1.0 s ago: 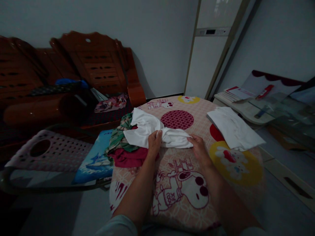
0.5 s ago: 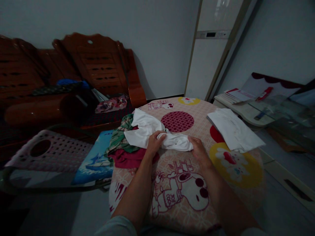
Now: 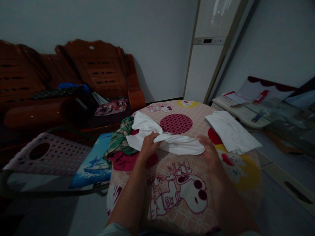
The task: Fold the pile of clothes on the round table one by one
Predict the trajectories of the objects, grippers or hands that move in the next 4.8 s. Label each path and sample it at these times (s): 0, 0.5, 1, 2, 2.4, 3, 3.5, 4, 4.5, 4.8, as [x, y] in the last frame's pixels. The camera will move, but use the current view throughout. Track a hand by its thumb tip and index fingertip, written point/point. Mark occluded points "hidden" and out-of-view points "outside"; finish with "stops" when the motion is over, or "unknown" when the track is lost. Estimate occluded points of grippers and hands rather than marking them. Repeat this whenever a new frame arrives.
white short-sleeved shirt: [161, 136] [163, 144] [162, 144] [158, 146] [161, 143] [194, 176] [175, 137] [173, 137] [173, 134] [176, 133]
left hand: [160, 140]/[162, 139] [154, 140]/[150, 147] [161, 152]/[160, 145] [154, 152]/[149, 149] [152, 153]/[154, 148] [188, 183]/[193, 173] [158, 124]/[154, 113] [161, 143]/[158, 135] [160, 138]/[158, 132] [157, 139]/[157, 131]

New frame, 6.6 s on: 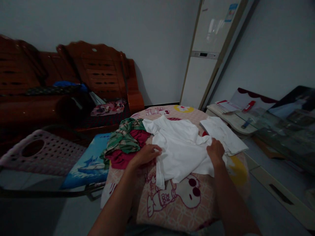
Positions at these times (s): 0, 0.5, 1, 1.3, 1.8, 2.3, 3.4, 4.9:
white short-sleeved shirt: [180, 149] [180, 148] [180, 150] [179, 149] [179, 149] [179, 151] [179, 148] [182, 143]
left hand: [162, 153]/[163, 153] [158, 140]/[160, 138] [158, 138]/[160, 138] [158, 138]/[159, 139] [158, 138]/[160, 138] [157, 137]/[159, 137] [155, 140]/[154, 129] [161, 160]/[162, 144]
right hand: [211, 145]/[210, 140] [200, 129]/[199, 127] [193, 126]/[195, 126] [196, 119]/[195, 116] [189, 122]/[190, 118] [174, 121]/[173, 119] [170, 119]/[169, 114] [207, 157]/[208, 155]

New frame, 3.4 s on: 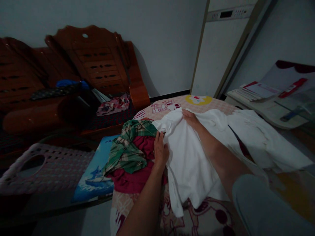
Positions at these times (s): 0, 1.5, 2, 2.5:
white short-sleeved shirt: [196, 155] [202, 153] [205, 159] [210, 161]
left hand: [165, 145]/[163, 132] [175, 177]/[175, 155] [166, 185]/[175, 173] [170, 192]/[175, 179]
right hand: [182, 117]/[181, 110] [240, 174]/[240, 169] [259, 172]/[258, 161] [266, 174]/[265, 171]

